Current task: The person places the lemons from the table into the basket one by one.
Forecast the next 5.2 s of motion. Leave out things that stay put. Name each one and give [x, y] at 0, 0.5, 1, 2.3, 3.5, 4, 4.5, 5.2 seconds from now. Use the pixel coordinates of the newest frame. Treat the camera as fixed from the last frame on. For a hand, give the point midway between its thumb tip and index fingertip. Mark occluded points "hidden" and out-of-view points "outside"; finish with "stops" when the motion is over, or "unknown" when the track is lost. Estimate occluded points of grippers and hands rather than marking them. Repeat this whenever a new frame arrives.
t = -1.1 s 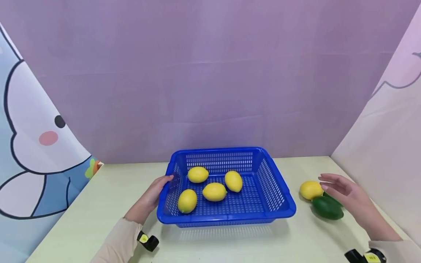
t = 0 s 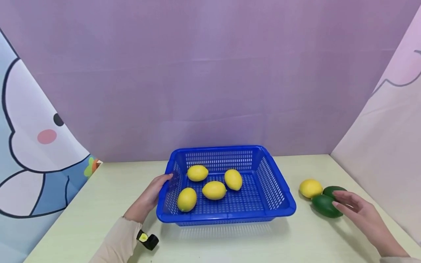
green lemon: [326, 206] [326, 206] [326, 206] [326, 207] [325, 206] [326, 202] [327, 194] [321, 181]
right hand: [333, 198] [329, 201] [328, 204] [323, 206] [324, 207] [326, 202] [327, 195] [322, 182]

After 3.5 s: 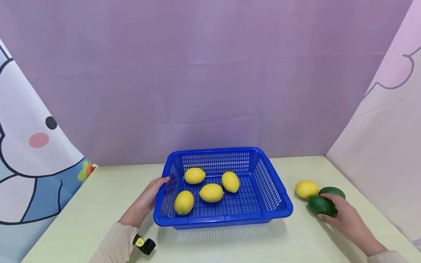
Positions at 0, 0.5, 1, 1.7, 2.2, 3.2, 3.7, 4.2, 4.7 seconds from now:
green lemon: [322, 207] [323, 203] [324, 195] [317, 182] [303, 172] [267, 161] [247, 156] [231, 153] [222, 154]
right hand: [320, 207] [322, 203] [323, 195] [318, 182] [304, 171] [266, 160] [245, 155] [228, 153] [219, 153]

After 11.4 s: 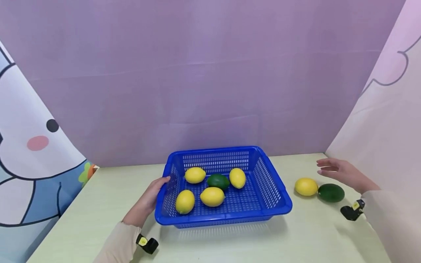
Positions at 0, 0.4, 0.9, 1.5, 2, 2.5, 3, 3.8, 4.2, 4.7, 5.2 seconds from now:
green lemon: [331, 193] [331, 193] [331, 193] [331, 192] [332, 193] [331, 188] [333, 186] [328, 180] [324, 175] [311, 171] [300, 169]
right hand: [318, 168] [325, 176] [326, 186] [325, 191] [325, 190] [325, 186] [328, 184] [323, 177] [318, 173] [305, 171] [294, 168]

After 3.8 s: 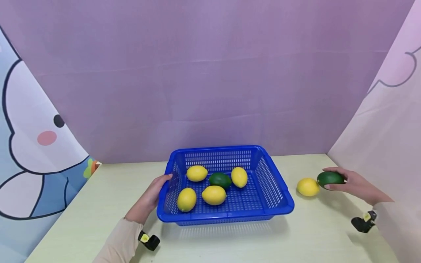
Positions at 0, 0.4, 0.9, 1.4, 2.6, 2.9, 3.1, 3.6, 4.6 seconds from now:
green lemon: [331, 180] [327, 176] [314, 172] [303, 169] [284, 171] [277, 172] [273, 171] [262, 174] [248, 191]
right hand: [325, 178] [321, 174] [308, 171] [297, 169] [278, 172] [271, 173] [267, 172] [256, 176] [241, 193]

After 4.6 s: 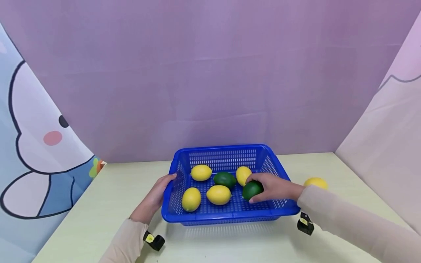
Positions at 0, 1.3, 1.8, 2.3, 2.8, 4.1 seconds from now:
green lemon: [253, 191] [255, 201] [255, 201] [262, 203] stops
right hand: [246, 194] [249, 205] [249, 205] [249, 200] [252, 186] [290, 157]

